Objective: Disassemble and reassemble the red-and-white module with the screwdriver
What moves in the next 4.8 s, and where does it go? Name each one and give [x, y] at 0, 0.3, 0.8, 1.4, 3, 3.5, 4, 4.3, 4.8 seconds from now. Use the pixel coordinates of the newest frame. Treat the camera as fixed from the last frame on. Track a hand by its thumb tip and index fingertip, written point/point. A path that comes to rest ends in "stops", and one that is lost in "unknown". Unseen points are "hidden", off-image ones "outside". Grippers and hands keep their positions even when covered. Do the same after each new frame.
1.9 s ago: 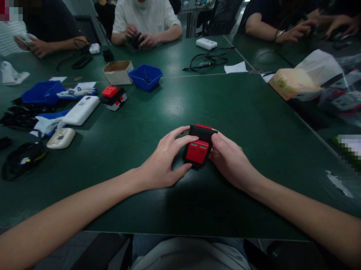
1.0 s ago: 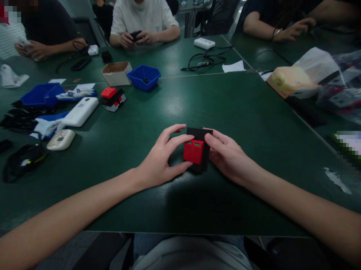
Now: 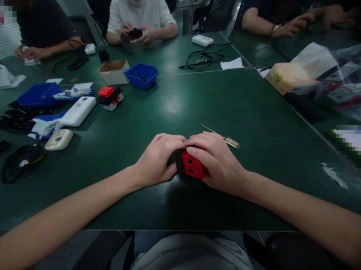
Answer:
red-and-black module: [190, 163] [206, 148] [209, 139] [208, 145] [173, 184] [183, 167] [178, 158] [176, 158] [179, 161]
left hand: [180, 160]/[189, 149] [166, 149]/[170, 142] [149, 125]/[132, 141] [157, 130]/[158, 130] unknown
right hand: [194, 163]/[181, 155] [196, 160]/[198, 129] [211, 119]/[195, 129] [209, 121]/[193, 135] [182, 192]/[158, 185] [184, 177]/[184, 140] [184, 169]/[186, 131] [189, 162]/[182, 138] [191, 152]/[185, 140]

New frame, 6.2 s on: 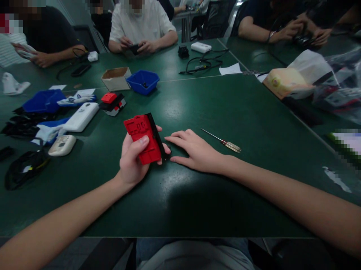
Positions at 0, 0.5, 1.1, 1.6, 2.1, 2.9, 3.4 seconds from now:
red-and-black module: [145, 139] [157, 135] [179, 142] stops
small black clip: [167, 150] [174, 158] [187, 154] [186, 156] stops
left hand: [152, 135]/[154, 127] [168, 133]/[160, 125] [193, 167]/[176, 134] [191, 165]/[177, 136] [193, 167]/[178, 134] [191, 159]/[177, 135] [191, 159]/[180, 133]
right hand: [171, 160]/[165, 140] [179, 155]/[177, 157] [190, 155]/[190, 149] [190, 157]/[190, 152] [190, 159]/[192, 156] [193, 155]/[189, 158] [192, 154]/[188, 158]

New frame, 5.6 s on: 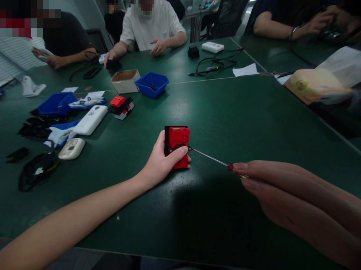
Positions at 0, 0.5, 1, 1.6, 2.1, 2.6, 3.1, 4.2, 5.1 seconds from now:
red-and-black module: [177, 146] [179, 146] [181, 146] [180, 147] [179, 142] [180, 134] [180, 134] [185, 136] [184, 136]
screwdriver: hidden [227, 168] [228, 170] [229, 171] [230, 159] [229, 147] [229, 150] [218, 164] [217, 163]
small black clip: [180, 148] [182, 149] [183, 150] [182, 149] [182, 144] [183, 134] [183, 136] [186, 142] [185, 142]
left hand: [189, 148]/[179, 138] [191, 149]/[181, 139] [193, 149]/[183, 139] [192, 149]/[182, 139] [192, 143]/[181, 135] [191, 133]/[181, 127] [191, 134]/[181, 127] [198, 140]/[185, 128] [196, 140]/[185, 127]

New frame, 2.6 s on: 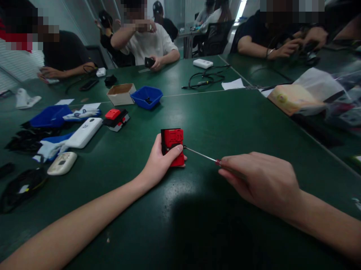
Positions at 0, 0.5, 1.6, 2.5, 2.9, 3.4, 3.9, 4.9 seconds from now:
screwdriver: [218, 162] [219, 164] [209, 179] [208, 179] [212, 176] [211, 178] stops
small black clip: [176, 147] [176, 149] [179, 155] [179, 154] [179, 154] stops
left hand: [184, 146]/[175, 139] [184, 148]/[174, 139] [190, 153]/[178, 141] [189, 153]/[178, 140] [190, 153]/[178, 140] [191, 154]/[178, 139] stops
right hand: [222, 169]/[220, 168] [224, 173]/[219, 168] [224, 190]/[213, 188] [218, 194]/[210, 183] [220, 193]/[214, 178] [221, 196]/[213, 182] [221, 198]/[211, 188] [217, 195]/[212, 185]

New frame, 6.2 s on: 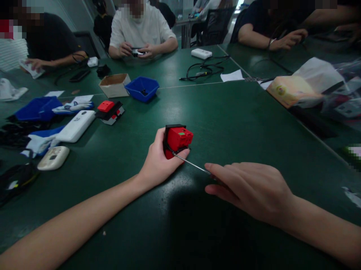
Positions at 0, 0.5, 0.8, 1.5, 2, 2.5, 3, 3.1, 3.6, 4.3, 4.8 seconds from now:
red-and-black module: [178, 140] [178, 141] [178, 141] [112, 135] [88, 134] [90, 135] [86, 139] stops
screwdriver: [206, 172] [208, 182] [206, 176] [202, 160] [202, 161] [201, 162] [207, 141] [209, 139] [212, 133] [208, 142] [208, 145]
black plastic frame: [112, 111] [112, 111] [112, 111] [112, 111] [112, 111] [112, 111] [119, 108] [119, 105] [133, 100] [203, 176] [215, 179]
left hand: [190, 151]/[177, 132] [190, 151]/[178, 133] [190, 152]/[178, 134] [123, 139]/[112, 125] [104, 137]/[84, 124] [106, 139]/[83, 133] [131, 109]/[109, 96] [136, 110]/[112, 99] [146, 112]/[128, 91] [185, 173]/[202, 161] [147, 128]/[149, 120]
right hand: [211, 187]/[208, 170] [216, 196]/[209, 197] [213, 201]/[209, 186] [205, 163]/[198, 162] [205, 164]/[198, 163] [204, 164]/[198, 163] [206, 142]/[202, 144] [209, 138]/[205, 141] [212, 133]/[204, 132] [209, 145]/[203, 142] [207, 148]/[202, 146]

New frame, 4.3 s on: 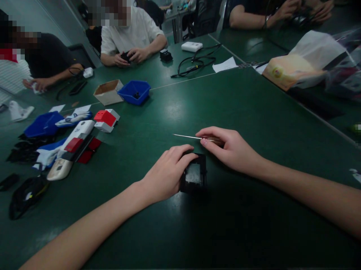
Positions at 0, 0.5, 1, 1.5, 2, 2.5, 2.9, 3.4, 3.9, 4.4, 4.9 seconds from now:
screwdriver: [200, 138] [201, 141] [201, 142] [199, 145] [207, 135] [204, 140] [205, 137] [207, 133] [207, 134] [208, 135] [210, 132]
red-and-white module: [106, 120] [106, 120] [110, 119] [113, 119] [175, 147] [180, 154] [184, 164] [192, 164] stops
black plastic frame: [193, 173] [203, 176] stops
small black clip: hidden hidden hidden hidden [120, 127] [120, 127] [120, 127] [120, 127] [120, 127] [120, 127] [168, 154]
left hand: [181, 171]/[196, 158] [141, 131]/[142, 123] unknown
right hand: [201, 141]/[195, 139] [200, 144]/[195, 143] [199, 146]/[195, 145] [198, 147]/[193, 146] [198, 147]/[198, 143] [201, 153]/[201, 152] [200, 149]/[202, 149] [199, 147]/[203, 149] [201, 144]/[205, 150] [201, 144]/[204, 150] [206, 139]/[208, 145]

